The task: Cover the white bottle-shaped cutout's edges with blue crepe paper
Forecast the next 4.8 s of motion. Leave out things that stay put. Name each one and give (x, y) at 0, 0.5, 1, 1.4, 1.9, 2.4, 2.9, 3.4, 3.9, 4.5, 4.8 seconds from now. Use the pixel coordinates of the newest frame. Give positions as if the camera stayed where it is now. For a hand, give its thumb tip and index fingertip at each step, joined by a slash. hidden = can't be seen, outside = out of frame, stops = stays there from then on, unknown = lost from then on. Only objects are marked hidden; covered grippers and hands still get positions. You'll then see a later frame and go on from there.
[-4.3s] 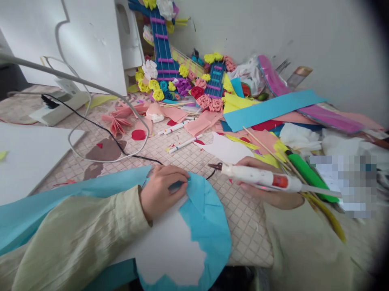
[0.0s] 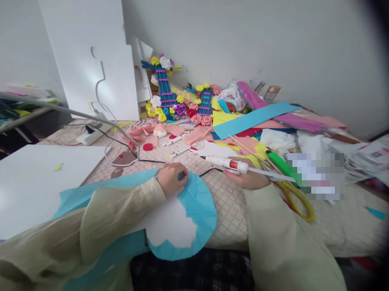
white hot glue gun: (227, 164) (229, 163) (230, 162) (232, 162) (231, 161) (230, 162) (230, 162) (230, 162) (230, 161) (236, 157) (239, 154)
left hand: (184, 177)/(186, 178) (181, 172)/(184, 174) (186, 193)/(189, 181) (186, 194)/(190, 182) (186, 194)/(189, 185) (187, 194)/(189, 183) (187, 194)/(189, 184) (187, 194)/(189, 179) (187, 194)/(189, 184) (186, 203)/(191, 206) (173, 218)/(166, 228)

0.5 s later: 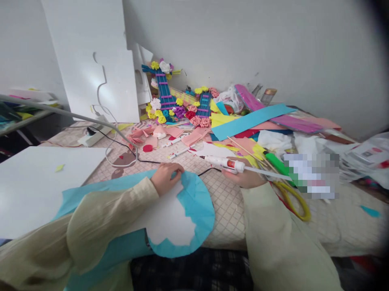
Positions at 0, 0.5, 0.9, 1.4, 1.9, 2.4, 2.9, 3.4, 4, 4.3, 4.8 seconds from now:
white hot glue gun: (226, 163) (227, 162) (229, 162) (228, 161) (227, 162) (227, 162) (227, 162) (227, 162) (234, 157) (237, 155) (245, 153)
left hand: (180, 173)/(183, 174) (185, 193)/(188, 181) (185, 194)/(189, 182) (185, 193)/(188, 185) (185, 194)/(188, 183) (186, 194)/(188, 184) (186, 194)/(188, 179) (186, 194)/(188, 184) (185, 202)/(190, 205) (172, 216)/(165, 225) (167, 182)/(172, 179)

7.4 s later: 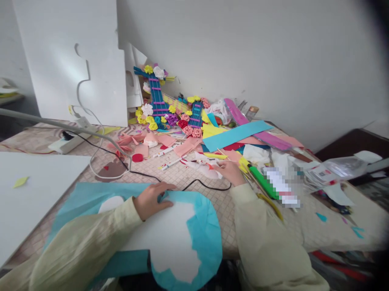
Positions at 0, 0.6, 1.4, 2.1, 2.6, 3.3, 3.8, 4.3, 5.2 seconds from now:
white bottle-shaped cutout: (156, 233) (155, 233) (149, 232) (146, 230) (146, 230) (144, 223) stops
blue crepe paper sheet: (125, 192) (134, 194) (134, 197) (132, 196) (131, 196) (133, 190) (133, 189) (134, 188) (137, 188)
left hand: (172, 203)/(176, 189) (169, 235)/(175, 215) (175, 247)/(179, 229) (174, 252)/(177, 232) (174, 253)/(177, 233) (164, 251)/(170, 230) (168, 221)/(170, 196) (175, 208)/(178, 194) (175, 203)/(181, 200)
right hand: (214, 167)/(217, 167) (183, 202)/(178, 200) (177, 203)/(171, 195) (171, 205)/(167, 198) (168, 203)/(165, 207) (179, 199)/(174, 202) (180, 202)/(174, 203) (190, 207)/(186, 199) (188, 208)/(182, 205)

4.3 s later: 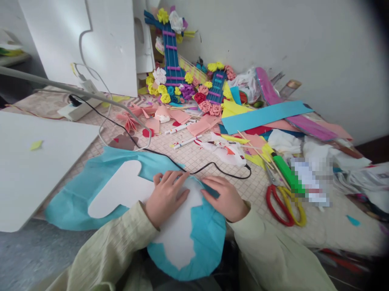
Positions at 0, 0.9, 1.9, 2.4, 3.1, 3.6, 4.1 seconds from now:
left hand: (186, 189)/(191, 176) (187, 184)/(194, 182) (186, 187)/(193, 189) (189, 194)/(194, 191) (189, 188)/(196, 177) (191, 185)/(190, 188) (193, 187)/(191, 189)
right hand: (203, 190)/(199, 181) (201, 191)/(194, 187) (195, 182)/(191, 182) (196, 185)/(192, 182) (195, 189)/(192, 182) (196, 190)/(195, 190) (196, 190)/(193, 186)

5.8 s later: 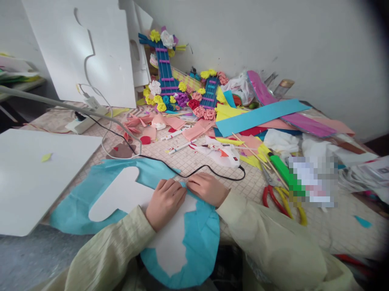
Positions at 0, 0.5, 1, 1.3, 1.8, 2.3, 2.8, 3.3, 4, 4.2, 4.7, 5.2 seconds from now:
white hot glue gun: (221, 151) (221, 151) (221, 151) (221, 151) (221, 151) (221, 151) (250, 144) (279, 190) (217, 201) (216, 202) (212, 202) (210, 201)
left hand: (187, 193)/(186, 194) (187, 197)/(187, 197) (185, 208)/(190, 196) (182, 212)/(189, 196) (179, 209)/(189, 197) (177, 216)/(188, 199) (178, 209)/(186, 201) (183, 198)/(186, 194) (181, 193)/(183, 194) stops
right hand: (189, 187)/(189, 188) (194, 194)/(189, 193) (201, 196)/(192, 193) (206, 206)/(195, 198) (209, 217)/(198, 205) (231, 165)/(231, 167) (247, 152)/(244, 158) (252, 191)/(253, 186) (219, 193)/(217, 192) (218, 193)/(216, 194) (214, 192)/(216, 195) (211, 191)/(216, 195)

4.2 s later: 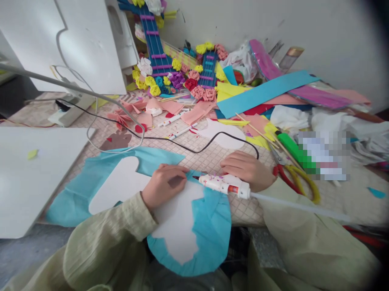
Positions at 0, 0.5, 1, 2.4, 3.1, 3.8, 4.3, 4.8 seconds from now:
white hot glue gun: (225, 185) (220, 186) (218, 185) (217, 181) (230, 158) (246, 117) (243, 112) (230, 118)
left hand: (185, 179)/(187, 180) (186, 180)/(187, 181) (185, 179)/(187, 181) (185, 181)/(187, 183) (187, 183)/(190, 185) (188, 182)/(193, 173) (188, 184)/(195, 178) (188, 185)/(192, 182)
right hand: (226, 176)/(223, 177) (222, 176)/(223, 179) (219, 175)/(224, 179) (221, 176)/(231, 176) (235, 160)/(239, 161) (233, 127)/(237, 128) (230, 117)/(230, 121) (223, 121)/(223, 126)

